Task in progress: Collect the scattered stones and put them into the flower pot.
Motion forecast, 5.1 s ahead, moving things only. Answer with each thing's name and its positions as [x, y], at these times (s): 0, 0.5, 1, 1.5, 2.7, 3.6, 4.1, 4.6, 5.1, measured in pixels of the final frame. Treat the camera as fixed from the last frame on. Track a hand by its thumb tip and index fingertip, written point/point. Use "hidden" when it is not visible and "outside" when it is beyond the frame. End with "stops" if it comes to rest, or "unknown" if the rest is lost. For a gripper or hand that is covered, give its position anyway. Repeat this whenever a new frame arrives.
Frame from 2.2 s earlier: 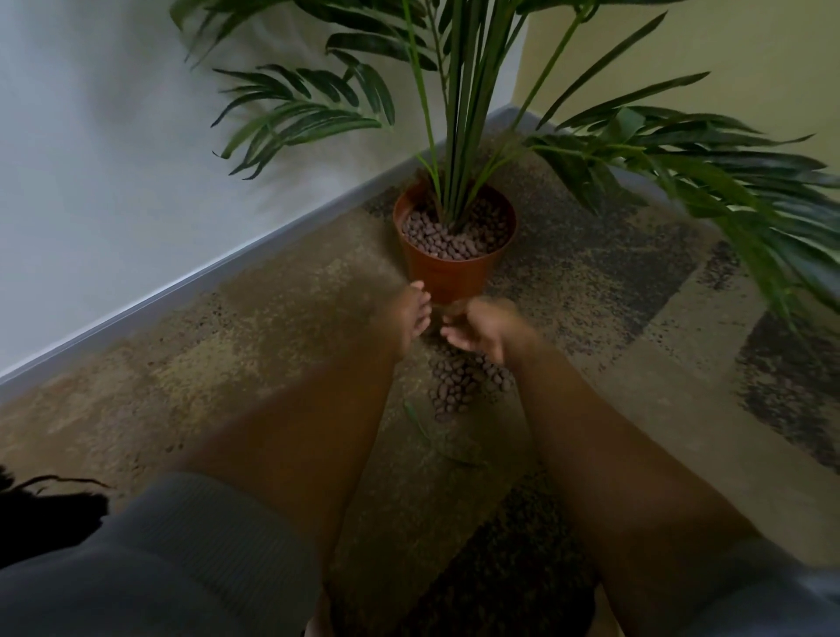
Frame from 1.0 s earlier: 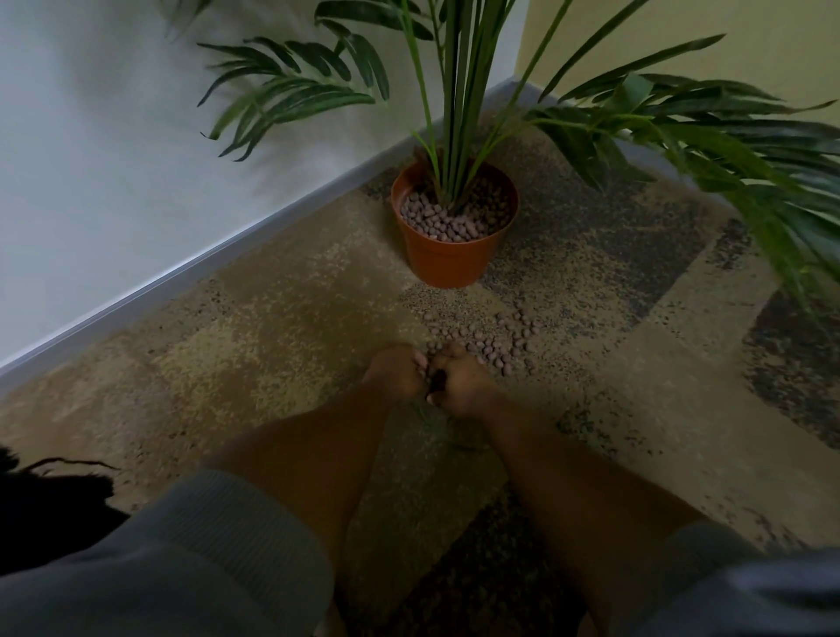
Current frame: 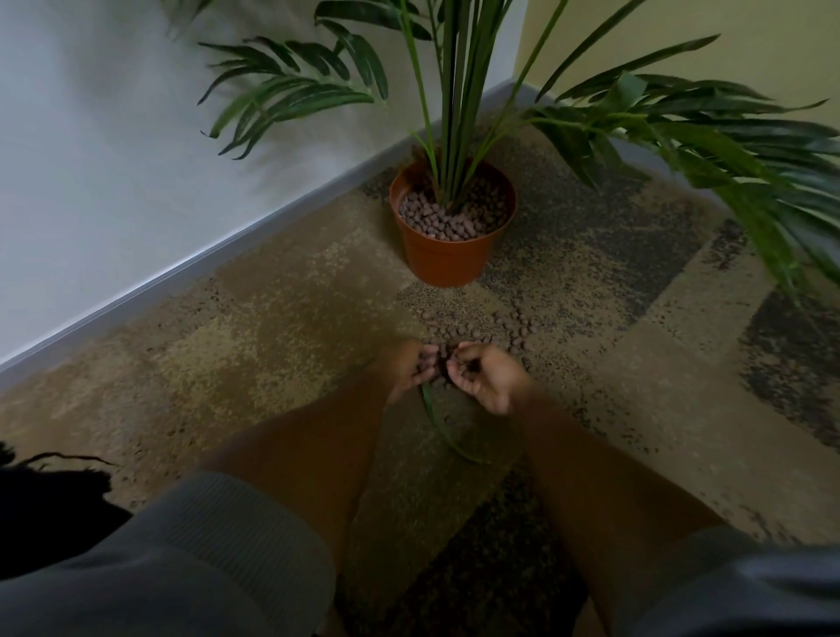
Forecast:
handful of brown pebbles: [446, 363] [442, 325] [445, 211] hidden hidden hidden hidden hidden hidden
left hand: [424, 350]/[436, 353] [408, 307]/[418, 307] [408, 184]/[429, 185] [405, 213]/[418, 202] [455, 319]/[448, 308] [462, 318]/[461, 316] [455, 318]/[457, 322] [450, 313]/[460, 326] [433, 306]/[448, 309]
right hand: [458, 357]/[455, 349] [461, 310]/[452, 302] [483, 204]/[462, 186] [481, 216]/[465, 210] [497, 304]/[526, 294] [472, 320]/[473, 324] [479, 321]/[474, 320] [489, 320]/[488, 310] [475, 307]/[476, 307]

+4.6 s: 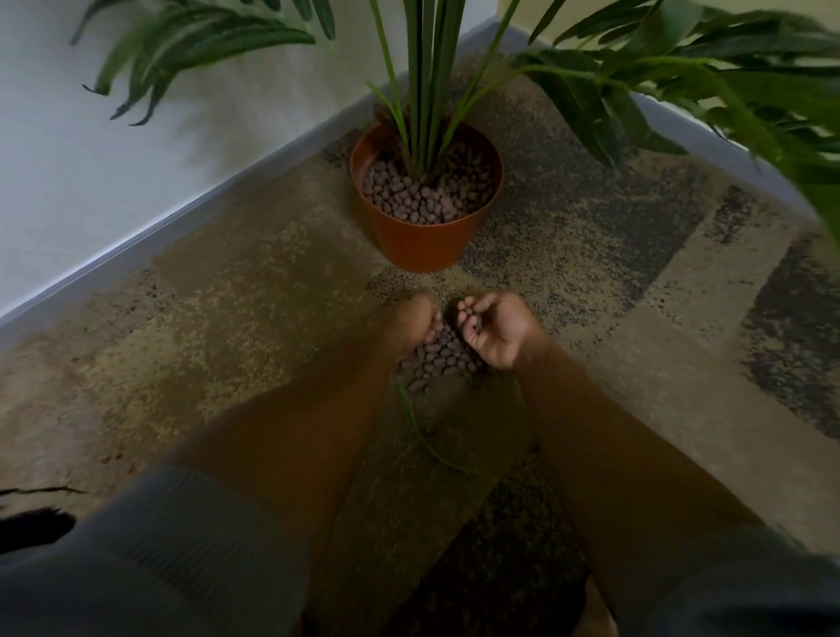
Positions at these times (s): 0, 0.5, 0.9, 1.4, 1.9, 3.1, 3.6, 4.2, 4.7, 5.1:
handful of brown pebbles: [454, 318] [441, 319] [438, 302] [426, 214] [418, 191] hidden hidden hidden hidden hidden
handful of brown pebbles: hidden hidden hidden hidden hidden [431, 330] [433, 337] [461, 351] [459, 352] [453, 346]
left hand: [428, 306]/[439, 321] [408, 299]/[425, 300] [391, 277]/[414, 272] [358, 195]/[381, 177] [356, 170]/[390, 173] [428, 273]/[412, 281] [424, 300]/[424, 303] [468, 380]/[448, 335] [452, 370]/[445, 357] [439, 354]/[446, 356]
right hand: [472, 314]/[471, 304] [456, 300]/[457, 302] [454, 290]/[457, 285] [456, 202]/[447, 189] [475, 166]/[443, 168] [421, 323]/[431, 318] [442, 332]/[434, 327] [484, 370]/[500, 328] [477, 368]/[468, 358] [475, 348]/[464, 340]

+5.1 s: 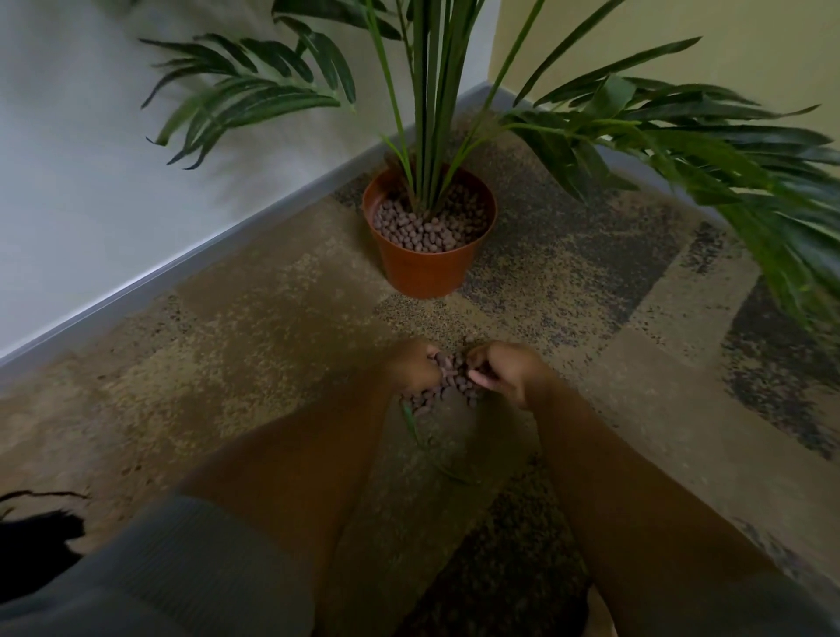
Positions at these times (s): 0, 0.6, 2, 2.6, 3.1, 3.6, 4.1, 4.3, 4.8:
handful of brown pebbles: [454, 364] [438, 350] [418, 227] hidden hidden hidden hidden hidden hidden
handful of brown pebbles: hidden hidden hidden [457, 380] [452, 378] [421, 381] [413, 383] stops
left hand: [441, 372]/[448, 374] [404, 329]/[421, 339] [379, 199]/[409, 184] [339, 244]/[358, 230] [363, 355]/[347, 367] [384, 388]/[388, 368] [405, 389]/[407, 374] [405, 394]/[408, 381] [401, 400]/[399, 399]
right hand: [474, 365]/[465, 359] [472, 332]/[456, 328] [477, 219]/[461, 221] [441, 272]/[426, 275] [446, 354]/[462, 336] [425, 373]/[429, 353] [418, 385]/[412, 377] [417, 387]/[414, 378] [407, 384]/[416, 385]

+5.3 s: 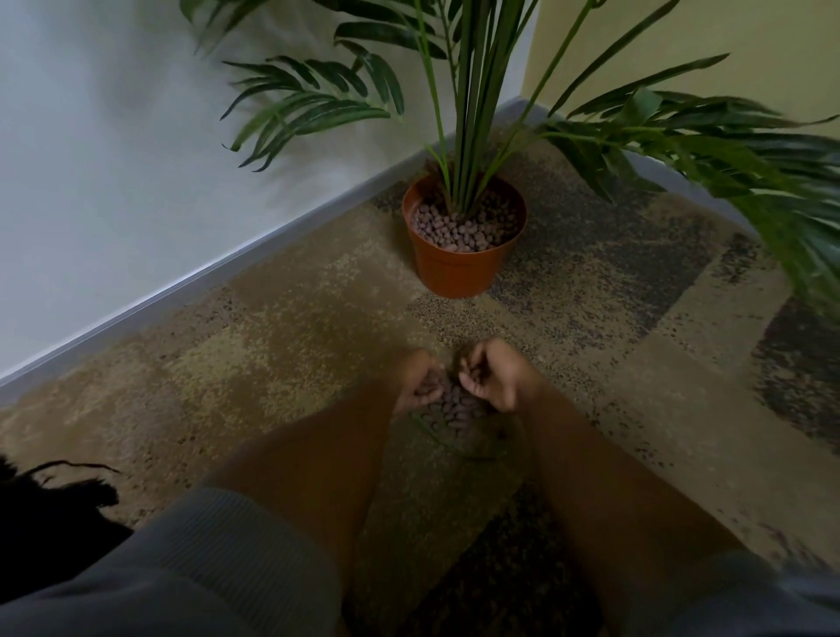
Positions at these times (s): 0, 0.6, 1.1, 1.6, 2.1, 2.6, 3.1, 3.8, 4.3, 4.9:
handful of brown pebbles: [453, 378] [450, 317] [456, 222] hidden hidden hidden hidden hidden hidden hidden
handful of brown pebbles: hidden [482, 397] [482, 397] [482, 397] [482, 397] [487, 392] [484, 390] [474, 395] [466, 394] [470, 384]
left hand: [440, 370]/[444, 371] [406, 296]/[425, 290] [412, 199]/[451, 198] [396, 242]/[424, 237] [462, 343]/[461, 337] [484, 385]/[479, 363] [487, 413]/[484, 376] [467, 418]/[465, 390] [465, 412]/[457, 394] [453, 361]/[460, 363]
right hand: [471, 367]/[471, 362] [487, 302]/[464, 298] [513, 197]/[486, 197] [486, 238]/[469, 236] [486, 344]/[486, 346] [493, 439]/[499, 364] [489, 430]/[488, 379] [484, 405]/[470, 397] [470, 405]/[467, 402] [488, 382]/[492, 375]

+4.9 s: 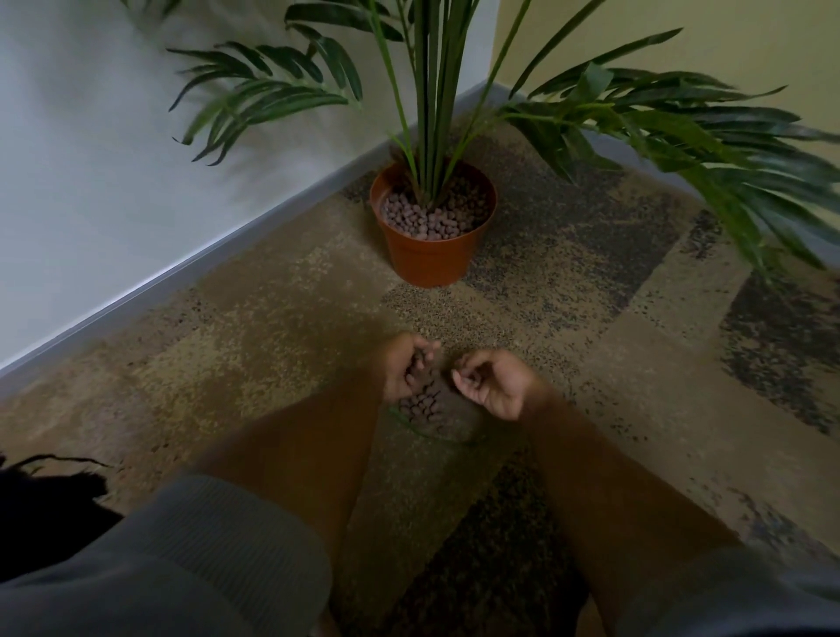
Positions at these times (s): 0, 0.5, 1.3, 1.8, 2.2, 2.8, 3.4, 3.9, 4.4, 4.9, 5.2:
handful of brown pebbles: [444, 372] [437, 348] [436, 207] hidden hidden hidden hidden hidden hidden hidden hidden
handful of brown pebbles: [421, 405] [421, 405] [421, 405] [421, 405] [421, 405] [421, 400] [423, 391] [425, 380] [437, 377] [435, 359] [434, 365]
left hand: [429, 350]/[436, 352] [402, 331]/[417, 327] [374, 186]/[412, 184] [368, 209]/[391, 213] [372, 283]/[390, 278] [419, 392]/[421, 390] [418, 409]/[418, 403] [420, 399]/[421, 390] [445, 374]/[441, 377] [428, 332]/[439, 346] [420, 340]/[433, 349]
right hand: [464, 369]/[468, 362] [466, 333]/[452, 331] [493, 189]/[464, 188] [459, 210]/[441, 203] [425, 305]/[419, 298] [436, 433]/[426, 388] [437, 408]/[430, 396] [431, 390]/[423, 379] [438, 361]/[434, 363] [454, 352]/[437, 345] [452, 349]/[436, 349]

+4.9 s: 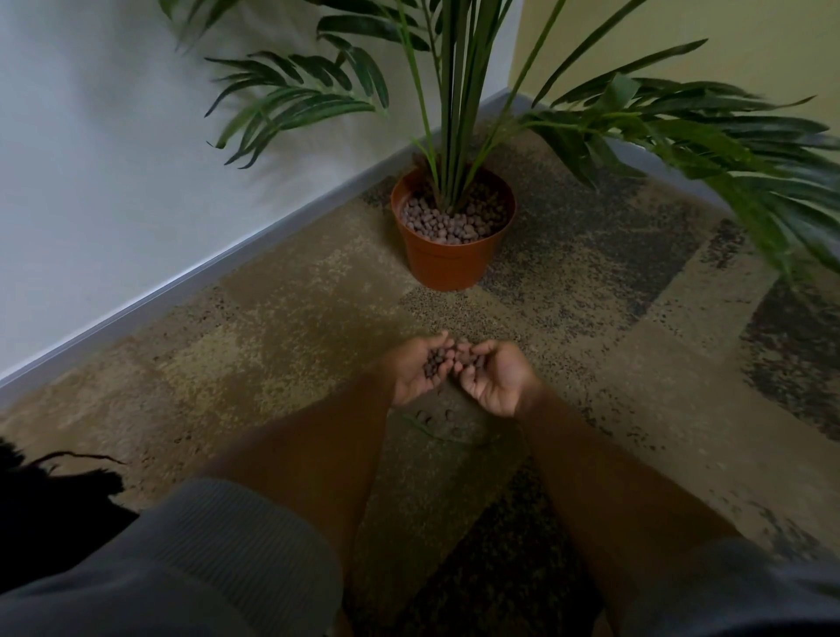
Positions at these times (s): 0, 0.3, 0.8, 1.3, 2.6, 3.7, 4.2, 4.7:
handful of brown pebbles: [453, 361] [452, 368] [446, 332] [452, 214] hidden hidden hidden hidden
few brown pebbles: [436, 416] [436, 416] [436, 416] [436, 416] [436, 416] [441, 410] [438, 403] [438, 398]
left hand: [445, 335]/[457, 349] [437, 343]/[450, 352] [405, 309]/[421, 308] [398, 192]/[421, 192] [438, 369]/[440, 358] [433, 412]/[439, 409] [430, 416]/[434, 408] [431, 411]/[431, 405]
right hand: [471, 355]/[454, 348] [469, 352]/[453, 352] [483, 317]/[458, 312] [510, 198]/[488, 196] [472, 357]/[479, 369] [451, 424]/[444, 406] [445, 412]/[441, 406] [441, 406]/[438, 400]

